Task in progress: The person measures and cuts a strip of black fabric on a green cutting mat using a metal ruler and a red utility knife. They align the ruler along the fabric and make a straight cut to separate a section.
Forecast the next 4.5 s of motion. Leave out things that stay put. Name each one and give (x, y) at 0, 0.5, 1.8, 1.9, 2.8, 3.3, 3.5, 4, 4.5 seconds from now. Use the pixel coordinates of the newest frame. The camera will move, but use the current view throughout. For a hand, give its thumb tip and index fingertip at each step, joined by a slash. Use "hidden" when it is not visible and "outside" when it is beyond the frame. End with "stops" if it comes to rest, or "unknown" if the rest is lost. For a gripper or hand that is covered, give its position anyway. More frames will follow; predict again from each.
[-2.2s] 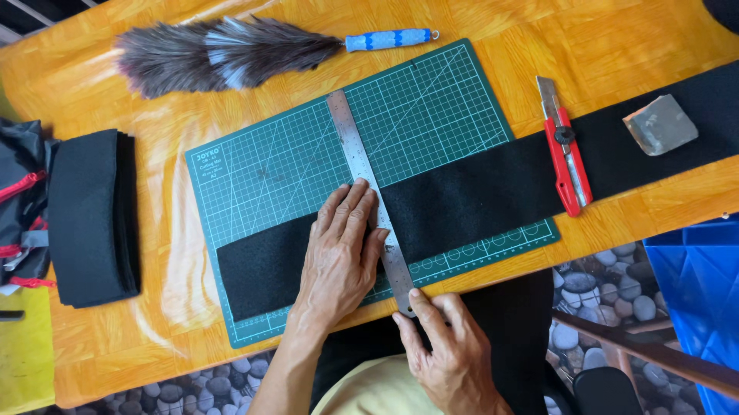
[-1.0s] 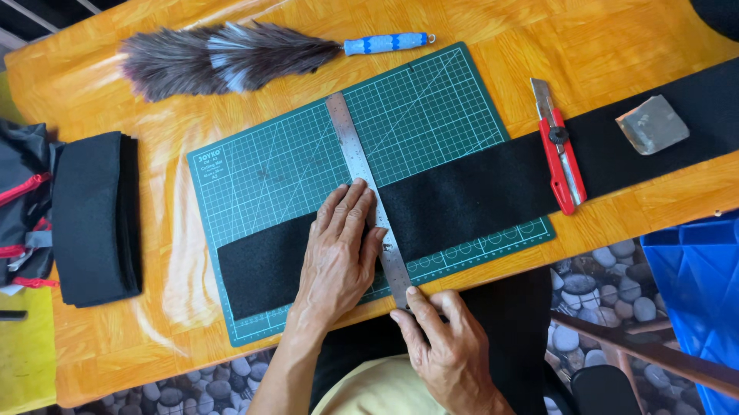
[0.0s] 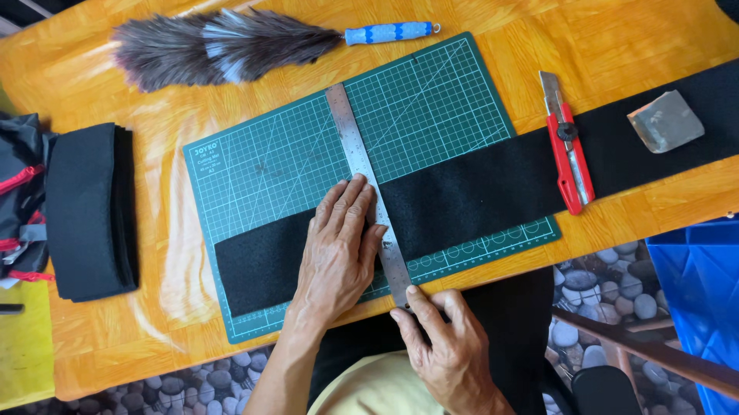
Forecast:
left hand: (382, 226)/(372, 188) (383, 226)/(371, 188) (385, 230)/(374, 189) (385, 230)/(374, 189) (384, 229)/(373, 189) (381, 228)/(373, 189) (389, 243)/(372, 189) (395, 273)/(377, 205) (397, 274)/(378, 201)
right hand: (395, 310)/(407, 287) (397, 310)/(408, 288) (399, 306)/(413, 290) (400, 307)/(413, 289) (399, 308)/(412, 290) (397, 311)/(410, 291) (396, 311)/(409, 291) (396, 310)/(411, 290) (412, 241)/(404, 205)

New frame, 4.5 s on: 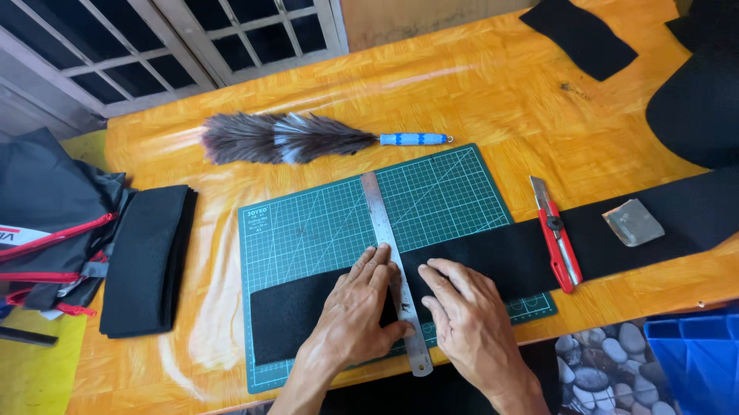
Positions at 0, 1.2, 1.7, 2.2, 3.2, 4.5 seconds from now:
right hand: (424, 300)/(419, 268) (412, 308)/(403, 284) stops

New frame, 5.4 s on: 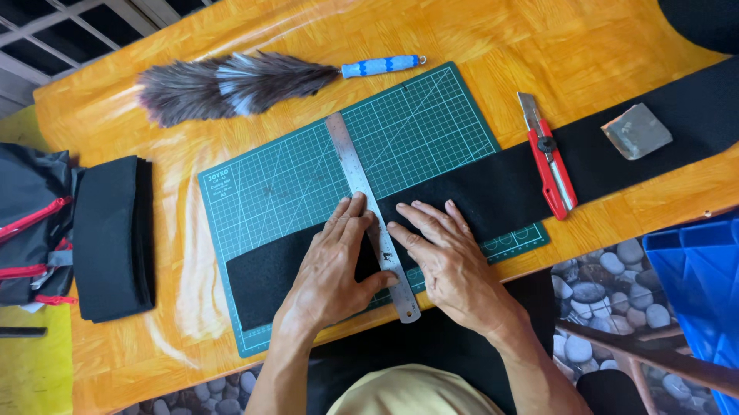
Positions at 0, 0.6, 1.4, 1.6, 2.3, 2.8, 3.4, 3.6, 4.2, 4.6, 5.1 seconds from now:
right hand: (420, 253)/(389, 228) (411, 287)/(390, 231) (414, 326)/(384, 237) (420, 332)/(383, 237) (417, 330)/(383, 240) (395, 236)/(386, 199) (382, 234)/(366, 206) stops

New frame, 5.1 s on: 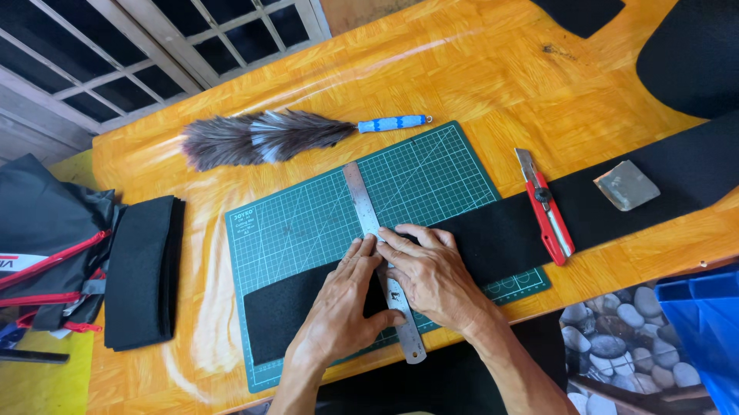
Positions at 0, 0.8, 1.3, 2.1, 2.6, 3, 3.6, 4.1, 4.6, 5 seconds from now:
right hand: (390, 270)/(377, 246) (390, 268)/(374, 246) (391, 270)/(374, 246) (389, 268)/(372, 243) (388, 270)/(372, 244) (392, 267)/(373, 245) (392, 265)/(373, 245) (408, 251)/(378, 247) (391, 253)/(378, 248) (391, 254)/(379, 247)

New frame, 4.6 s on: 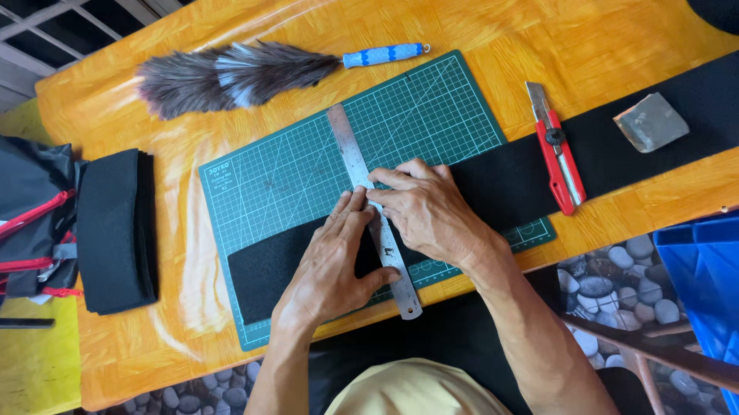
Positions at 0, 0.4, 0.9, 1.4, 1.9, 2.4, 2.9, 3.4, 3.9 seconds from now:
metal ruler: (373, 210) (372, 209) (372, 208) (371, 208) (372, 215) (373, 212) (368, 212) (382, 200) (390, 191)
left hand: (394, 279)/(373, 214) (398, 278)/(373, 213) (398, 278)/(374, 214) (394, 281)/(373, 215) (398, 283)/(372, 205) (398, 280)/(371, 206) (394, 281)/(365, 205) (355, 302)/(336, 251) (262, 299)/(257, 275)
right hand: (385, 209)/(371, 204) (384, 210)/(371, 203) (385, 209)/(371, 200) (386, 219)/(367, 195) (397, 255)/(379, 224) (403, 258)/(379, 217) (405, 255)/(379, 218) (409, 256)/(390, 209) (418, 255)/(399, 198)

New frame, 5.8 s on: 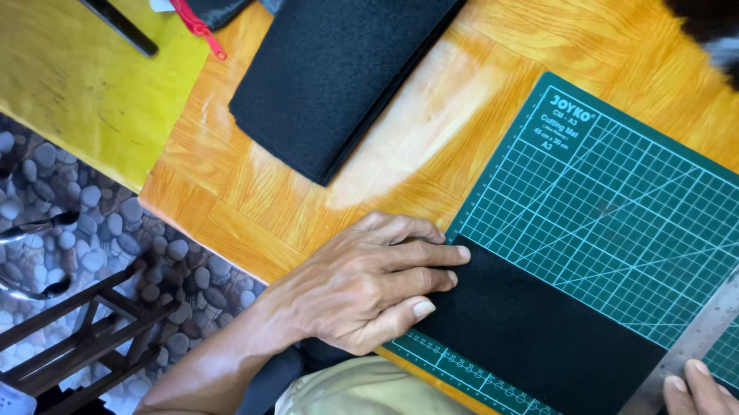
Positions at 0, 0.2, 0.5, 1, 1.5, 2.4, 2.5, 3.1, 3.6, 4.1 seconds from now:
metal ruler: hidden (692, 328) (699, 321) (665, 347) (697, 401) (680, 385) (692, 401) outside (704, 407) (708, 414)
left hand: (431, 307)/(452, 284) (438, 320)/(445, 282) (442, 322)/(448, 287) outside/(603, 376) outside (613, 399)/(677, 353) (608, 402)/(668, 363) outside/(707, 379) outside/(722, 381) outside/(711, 378)

